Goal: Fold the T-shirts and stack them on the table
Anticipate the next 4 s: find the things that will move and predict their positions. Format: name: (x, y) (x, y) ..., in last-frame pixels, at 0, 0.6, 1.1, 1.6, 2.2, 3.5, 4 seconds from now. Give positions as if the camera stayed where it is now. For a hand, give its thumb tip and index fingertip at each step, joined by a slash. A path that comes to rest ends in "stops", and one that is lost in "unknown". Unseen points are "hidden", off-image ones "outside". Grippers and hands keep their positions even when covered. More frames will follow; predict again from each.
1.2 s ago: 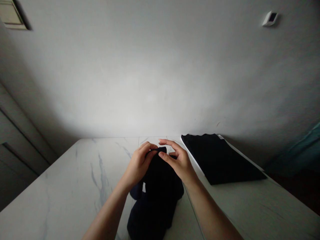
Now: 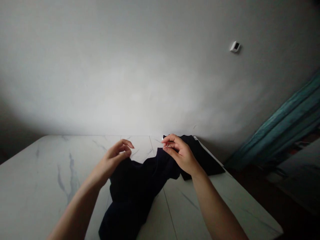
navy T-shirt: (136, 191) (129, 198) (134, 195) (129, 204) (121, 215) (114, 142) (104, 136)
left hand: (133, 149)/(132, 150) (148, 162)/(144, 161) (147, 160)/(143, 158) (128, 146)/(128, 149) (127, 157)/(129, 156) (55, 71)/(54, 72) (32, 60)/(27, 56)
right hand: (163, 147)/(161, 144) (149, 163)/(150, 158) (151, 162)/(149, 157) (149, 160)/(148, 161) (124, 176)/(127, 172) (178, 104)/(176, 102) (181, 86)/(180, 90)

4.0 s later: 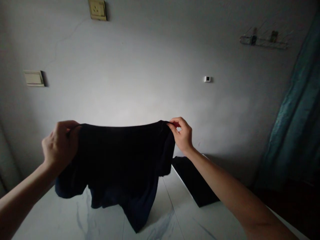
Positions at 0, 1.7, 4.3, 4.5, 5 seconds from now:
navy T-shirt: (120, 167) (130, 195) (142, 224) (141, 225) (141, 222)
left hand: (83, 129)/(81, 128) (107, 129)/(102, 131) unknown
right hand: (166, 123)/(166, 125) (162, 127)/(163, 126) (164, 166)/(166, 166) (166, 167)/(168, 167) (153, 169)/(153, 164)

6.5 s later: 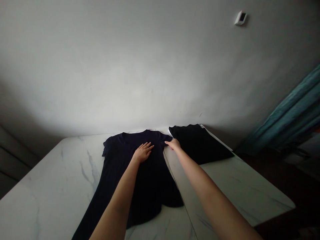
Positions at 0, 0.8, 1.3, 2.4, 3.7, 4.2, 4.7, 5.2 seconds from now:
navy T-shirt: (139, 177) (140, 174) (139, 169) (137, 178) (139, 178) (138, 182) (138, 182) (134, 180)
left hand: (151, 152)/(154, 146) (134, 139)/(136, 138) (126, 133)/(124, 134) (126, 156)/(125, 148) (88, 225)/(91, 216) (134, 163)/(138, 154) (127, 161)/(126, 152) (102, 147)/(103, 144)
right hand: (165, 142)/(168, 146) (147, 137)/(146, 135) (140, 137)/(140, 135) (139, 154)/(141, 146) (186, 198)/(178, 190) (136, 160)/(135, 152) (141, 155)/(144, 147) (136, 148)/(136, 141)

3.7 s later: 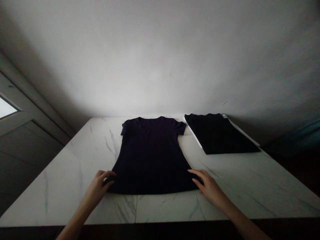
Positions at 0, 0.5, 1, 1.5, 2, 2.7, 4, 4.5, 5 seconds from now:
navy T-shirt: (151, 156) (151, 159) (151, 159) (147, 158) (149, 148) (147, 150) (145, 157) (144, 157) (149, 151)
left hand: (112, 181)/(114, 176) (148, 143)/(152, 136) (141, 141)/(141, 133) (120, 126)/(121, 125) (128, 127)/(124, 127) (122, 128)/(121, 124) (119, 132)/(118, 136) (118, 132)/(115, 129) (118, 127)/(115, 127)
right hand: (194, 179)/(188, 171) (150, 141)/(149, 134) (154, 137)/(158, 131) (150, 130)/(150, 125) (131, 125)/(133, 121) unknown

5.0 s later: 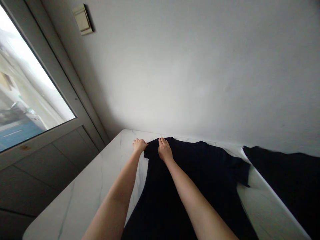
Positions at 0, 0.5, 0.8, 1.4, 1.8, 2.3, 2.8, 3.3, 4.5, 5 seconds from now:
navy T-shirt: (182, 190) (179, 190) (185, 194) (185, 194) (185, 194) (187, 195) (186, 191) (187, 201) stops
left hand: (147, 144)/(144, 143) (144, 141)/(144, 140) (163, 141)/(164, 136) (173, 146)/(173, 139) (178, 146)/(176, 139) (205, 149)/(204, 141) (220, 153)/(217, 145) (216, 152)/(217, 145) (178, 190)/(179, 175) (152, 231)/(158, 208)
right hand: (161, 146)/(159, 139) (155, 146)/(157, 139) (159, 146)/(160, 138) (189, 147)/(191, 141) (200, 146)/(204, 141) (237, 152)/(240, 152) (243, 157)/(243, 156) (215, 153)/(216, 146) (193, 191)/(195, 177) outside/(233, 230)

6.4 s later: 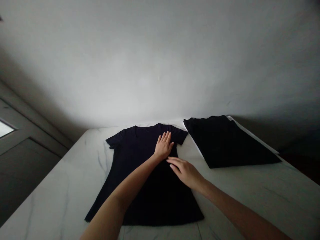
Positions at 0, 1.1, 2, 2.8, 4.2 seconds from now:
navy T-shirt: (146, 173) (146, 173) (146, 162) (140, 170) (148, 168)
left hand: (172, 143)/(170, 133) (132, 164)/(129, 152) (131, 164)/(131, 153) (116, 156)/(115, 152) (126, 139)/(129, 138)
right hand: (170, 164)/(164, 161) (115, 141)/(115, 136) (109, 142)/(106, 142) (112, 137)/(108, 138) (138, 133)/(140, 132)

